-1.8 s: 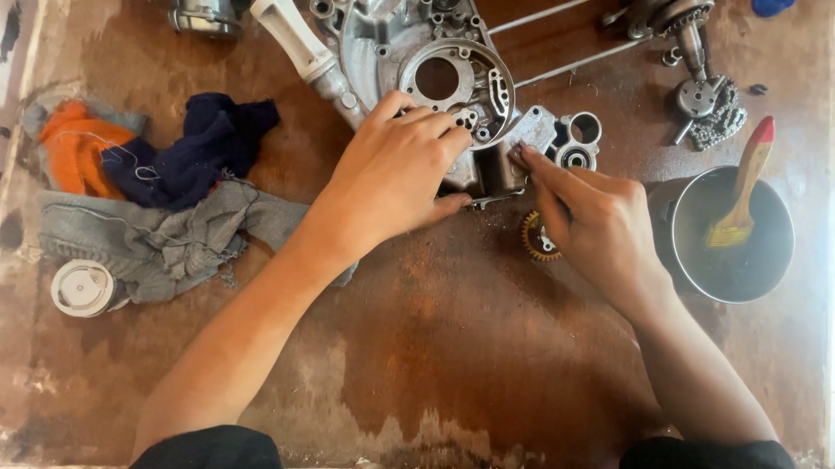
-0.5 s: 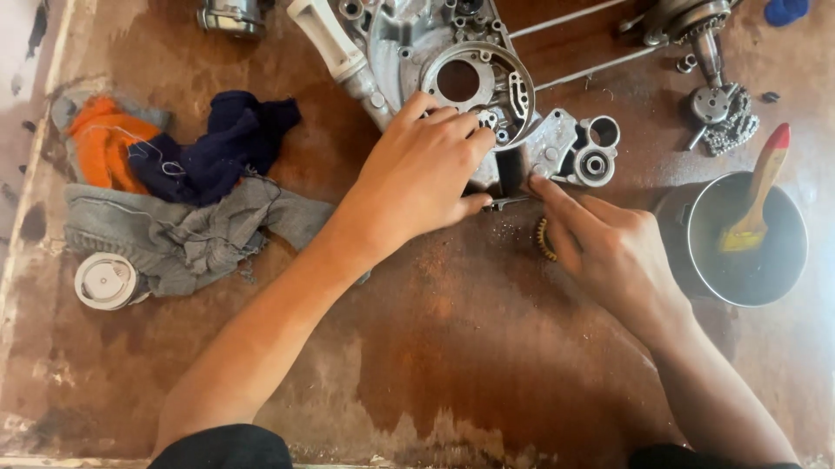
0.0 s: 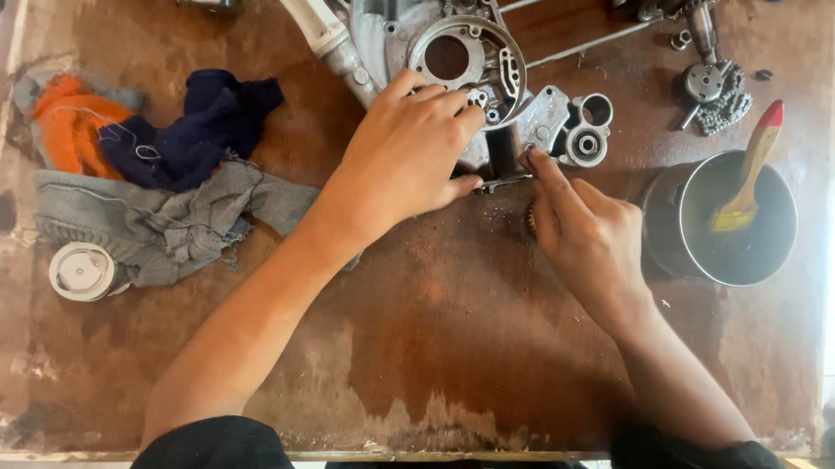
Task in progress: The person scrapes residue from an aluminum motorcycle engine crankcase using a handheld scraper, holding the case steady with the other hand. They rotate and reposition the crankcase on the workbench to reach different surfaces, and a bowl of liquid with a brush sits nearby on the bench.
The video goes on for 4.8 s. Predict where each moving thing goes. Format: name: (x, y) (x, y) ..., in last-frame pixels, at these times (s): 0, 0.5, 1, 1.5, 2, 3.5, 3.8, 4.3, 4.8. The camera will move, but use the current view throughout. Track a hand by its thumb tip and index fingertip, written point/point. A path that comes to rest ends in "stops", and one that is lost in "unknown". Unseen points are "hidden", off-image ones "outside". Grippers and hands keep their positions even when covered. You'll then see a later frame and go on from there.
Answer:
reddish-brown stick scraper: (532, 167) (532, 176) (559, 158) (630, 146) hidden (783, 225) (796, 245) (815, 231) (816, 208)
right hand: (543, 194)/(534, 153) (535, 200)/(536, 163) (557, 167)/(554, 133) (628, 141)/(619, 122) (709, 209)/(706, 209) (759, 210)/(780, 194) (766, 228)/(791, 219) (793, 233)/(793, 226) (799, 211)/(801, 206)

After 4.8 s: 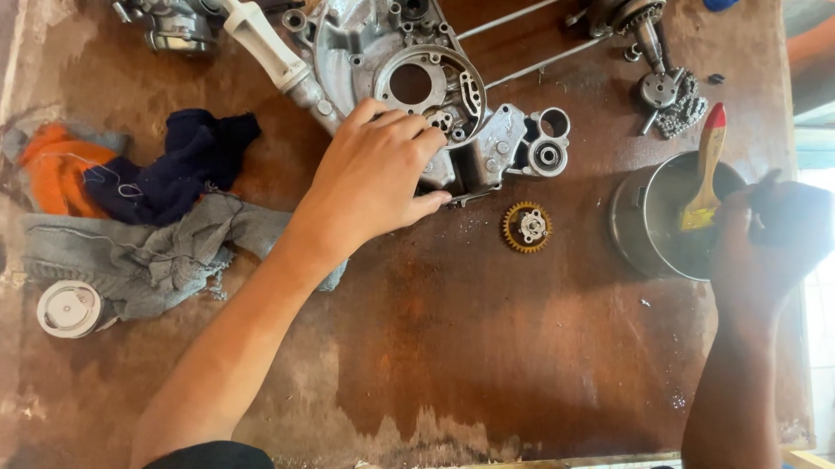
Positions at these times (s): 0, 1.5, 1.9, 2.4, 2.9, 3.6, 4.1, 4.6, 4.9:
reddish-brown stick scraper: (762, 195) (512, 149) (505, 157) (500, 156) (518, 130) (496, 164) (506, 148) (520, 140) (508, 162)
right hand: (747, 200)/(749, 195) (529, 159)/(495, 118) (530, 168)/(494, 130) (523, 165)/(500, 118) (528, 156)/(502, 111) (518, 170)/(493, 122) (526, 160)/(500, 123) (534, 175)/(517, 127) (523, 188)/(508, 137)

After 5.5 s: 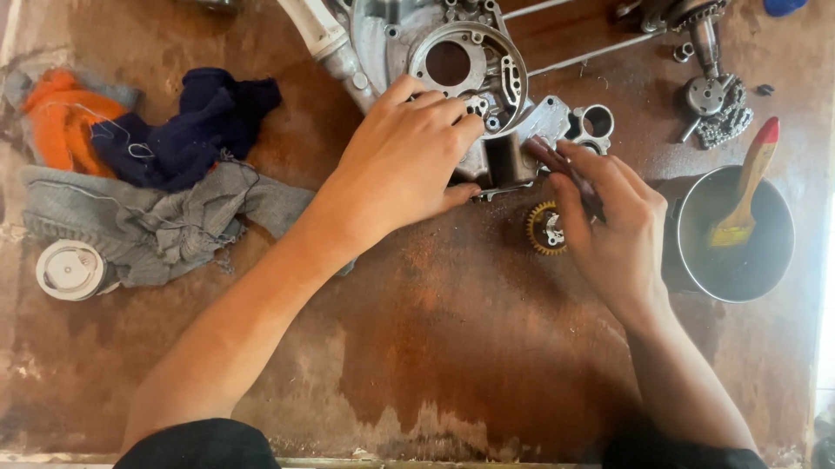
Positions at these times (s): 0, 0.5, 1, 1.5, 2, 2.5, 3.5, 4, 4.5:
reddish-brown stick scraper: (566, 172) (554, 166) (544, 158) (545, 165) (557, 140) (543, 166) (564, 130) (558, 151) (588, 145)
right hand: (556, 176)/(560, 146) (546, 161)/(547, 142) (540, 161)/(532, 125) (544, 169)/(534, 134) (548, 153)/(534, 123) (546, 160)/(531, 135) (551, 145)/(540, 120) (553, 154)/(538, 127) (587, 140)/(583, 113)

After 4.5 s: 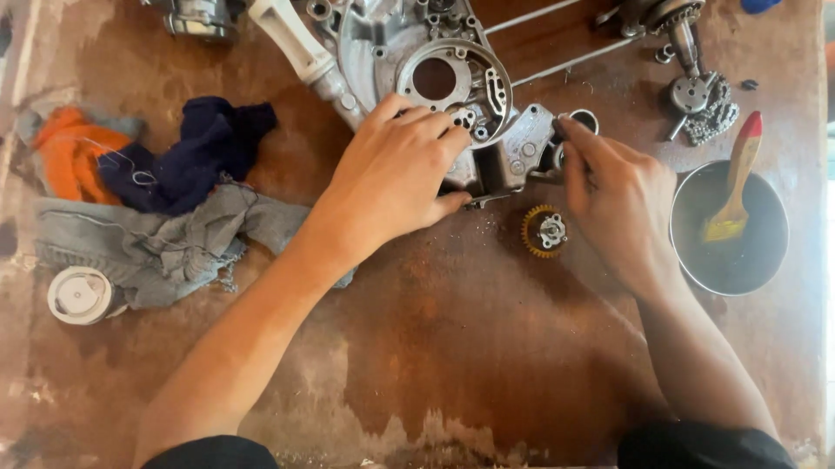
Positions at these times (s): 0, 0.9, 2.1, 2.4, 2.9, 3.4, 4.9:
reddish-brown stick scraper: (574, 149) (533, 108) (543, 172) (539, 173) (558, 143) (581, 185) (526, 200)
right hand: (573, 144)/(567, 118) (544, 120)/(544, 109) (549, 168)/(536, 139) (546, 164)/(535, 139) (551, 175)/(550, 143) (581, 190)/(573, 151) (522, 214)/(536, 174)

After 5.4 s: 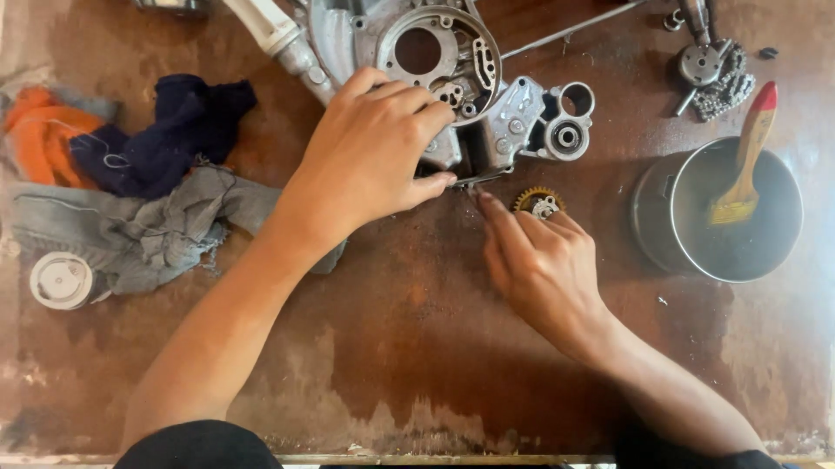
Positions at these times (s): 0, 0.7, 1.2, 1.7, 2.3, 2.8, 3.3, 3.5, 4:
aluminum engine crankcase: (420, 70) (412, 69) (404, 98) (364, 126) (379, 170) (396, 179) (411, 154) (415, 147) (430, 140)
reddish-brown stick scraper: (478, 202) (583, 77) (504, 123) (768, 216) (795, 220) (495, 13) outside outside outside
left hand: (444, 182)/(439, 117) (443, 181)/(438, 123) (389, 202)/(400, 131) (262, 170)/(212, 28) (321, 255)/(218, 79) (404, 83)/outside unknown
right hand: (491, 233)/(482, 198) (567, 95)/(571, 78) (512, 121)/(512, 111) (744, 228)/(747, 214) (755, 216)/(775, 210) (497, 31)/(506, 2) (455, 24)/outside (465, 19)/outside (477, 8)/outside

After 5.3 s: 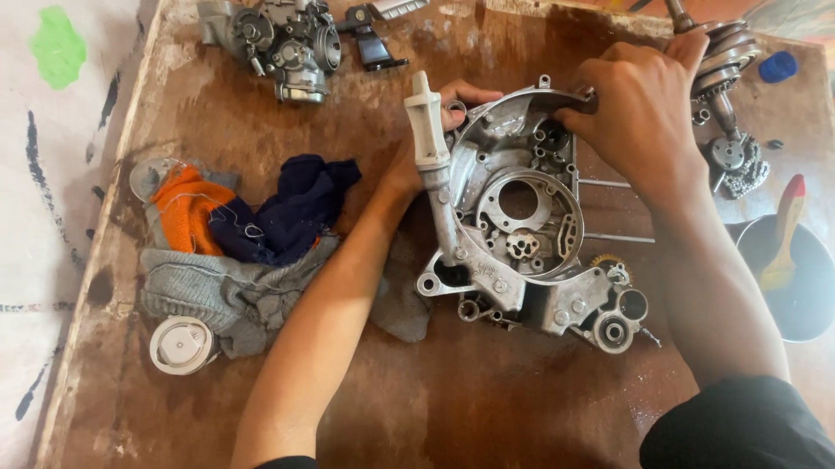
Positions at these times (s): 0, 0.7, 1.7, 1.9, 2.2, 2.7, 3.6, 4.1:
reddish-brown stick scraper: (569, 103) (558, 105) (577, 106) (577, 110) (574, 110) (578, 113) (617, 128) (596, 105)
left hand: (466, 113)/(495, 100) (463, 116)/(495, 101) (485, 135)/(480, 119) (487, 144)/(504, 107) (455, 112)/(512, 115) (455, 95)/(501, 115) (446, 99)/(497, 124) (448, 115)/(498, 139)
right hand: (559, 118)/(581, 98) (550, 117)/(574, 100) (527, 120)/(585, 87) (526, 121)/(554, 112) (533, 129)/(561, 109) (531, 128)/(561, 113) (556, 120)/(591, 110) (577, 113)/(573, 111)

